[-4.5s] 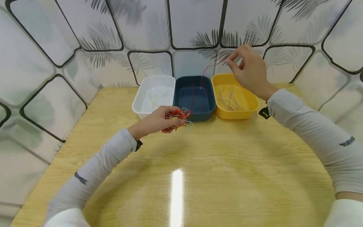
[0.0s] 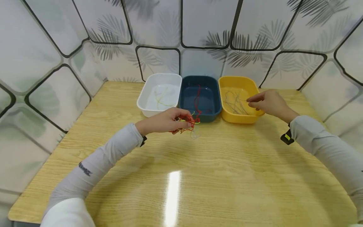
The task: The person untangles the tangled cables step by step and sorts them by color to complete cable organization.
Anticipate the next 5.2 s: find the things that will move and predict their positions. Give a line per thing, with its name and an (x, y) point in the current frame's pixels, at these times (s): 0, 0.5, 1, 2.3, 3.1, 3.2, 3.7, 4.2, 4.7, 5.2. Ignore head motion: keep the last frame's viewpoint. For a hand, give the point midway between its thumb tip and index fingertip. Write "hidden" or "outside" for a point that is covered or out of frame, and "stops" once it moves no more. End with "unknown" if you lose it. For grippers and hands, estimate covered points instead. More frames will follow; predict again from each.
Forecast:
tangled bundle of red, yellow and white cables: (187, 124) (189, 120) (192, 118) (197, 120) (191, 120) (190, 120) (187, 120) (185, 113) (181, 116) (173, 111)
yellow cable: hidden hidden hidden (201, 118) (204, 121) (205, 122) (209, 117) (214, 109) (221, 107) (243, 79)
left hand: (192, 126) (194, 123) (198, 120) (203, 122) (196, 123) (196, 124) (192, 124) (191, 113) (183, 116) (175, 112)
right hand: (248, 103) (240, 103) (223, 103) (210, 122) (218, 123) (219, 123) (228, 117) (239, 108) (257, 102) (273, 81)

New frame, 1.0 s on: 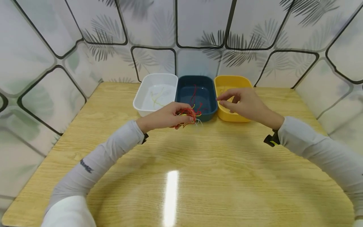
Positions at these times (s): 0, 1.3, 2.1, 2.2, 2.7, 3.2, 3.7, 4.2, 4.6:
tangled bundle of red, yellow and white cables: (188, 117) (193, 119) (187, 119) (186, 120) (183, 119) (181, 113) (177, 116) (169, 111) (175, 118)
yellow cable: hidden (197, 118) (200, 120) (200, 121) (204, 116) (209, 108) (216, 106) (238, 78) (197, 67)
left hand: (194, 119) (199, 122) (192, 123) (192, 124) (188, 124) (187, 112) (179, 115) (171, 112) (179, 120)
right hand: (219, 102) (206, 121) (213, 122) (214, 122) (223, 116) (234, 107) (251, 100) (267, 79) (218, 76)

